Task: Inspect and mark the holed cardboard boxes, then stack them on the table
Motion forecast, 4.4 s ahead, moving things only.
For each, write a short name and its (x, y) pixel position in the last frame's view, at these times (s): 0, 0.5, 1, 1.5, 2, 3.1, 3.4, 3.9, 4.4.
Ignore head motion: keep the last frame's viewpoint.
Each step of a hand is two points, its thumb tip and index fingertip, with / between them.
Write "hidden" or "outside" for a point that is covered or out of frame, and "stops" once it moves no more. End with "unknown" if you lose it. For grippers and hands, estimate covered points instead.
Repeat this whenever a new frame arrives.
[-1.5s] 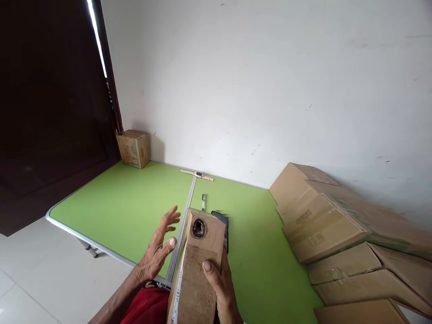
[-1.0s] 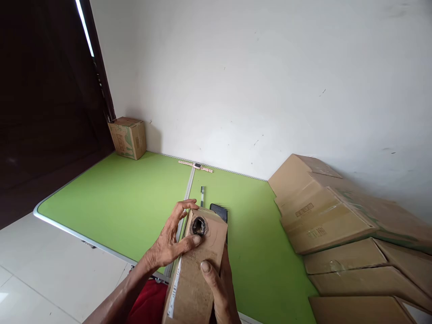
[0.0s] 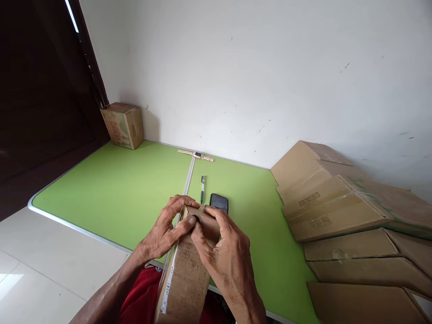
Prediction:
narrow cardboard box with round hole and white label: (186, 266) (181, 267) (183, 256) (187, 258) (184, 258) (181, 248) (178, 243) (178, 245) (186, 252)
black and clear pen: (203, 190) (203, 190) (203, 190) (203, 190) (203, 190) (203, 190) (204, 184) (223, 180) (234, 233)
left hand: (194, 215)/(201, 210) (184, 215)/(189, 207) (179, 219)/(187, 203) (186, 218)/(193, 205) (188, 223)/(190, 202) (183, 226)/(184, 200) (180, 227)/(180, 198) (179, 224)/(178, 196) (186, 232)/(186, 198)
right hand: (199, 221)/(201, 208) (187, 226)/(200, 200) (187, 217)/(191, 204) (196, 219)/(198, 206) (202, 217)/(199, 203) (200, 188)/(201, 190) (195, 190)/(200, 188) (215, 180)/(216, 188) (213, 227)/(206, 222)

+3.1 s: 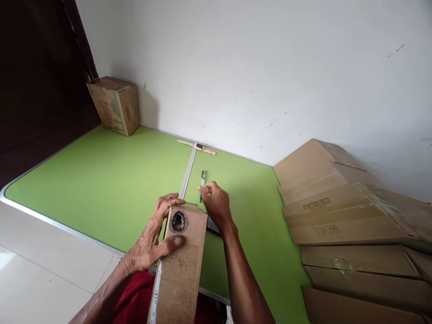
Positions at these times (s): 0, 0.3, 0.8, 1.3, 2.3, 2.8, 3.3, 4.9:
narrow cardboard box with round hole and white label: (180, 265) (176, 259) (176, 260) (185, 267) (183, 261) (179, 250) (181, 263) hidden
black and clear pen: (203, 183) (204, 180) (233, 183) (259, 271) (235, 162) (195, 185) stops
black smartphone: (212, 224) (212, 224) (212, 224) (212, 224) (212, 224) (212, 224) (222, 213) hidden
left hand: (183, 237)/(185, 204) (179, 238)/(180, 202) (178, 235)/(177, 197) (185, 242)/(187, 201) (184, 237)/(183, 200) (177, 232)/(176, 198) (179, 238)/(177, 200) unknown
right hand: (201, 186)/(201, 187) (194, 185)/(199, 183) (221, 180)/(221, 189) (223, 246)/(214, 239) (218, 159)/(211, 168) (189, 184)/(193, 185) (207, 218)/(222, 217) unknown

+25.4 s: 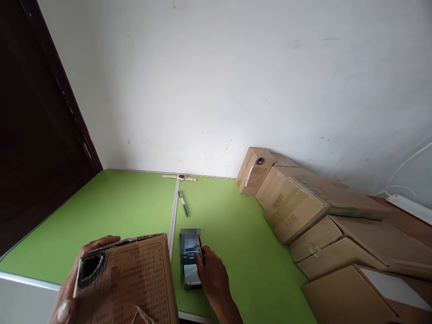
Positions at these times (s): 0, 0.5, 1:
right hand: (199, 253)/(197, 259) (150, 321)/(154, 265) (220, 214)/(225, 201)

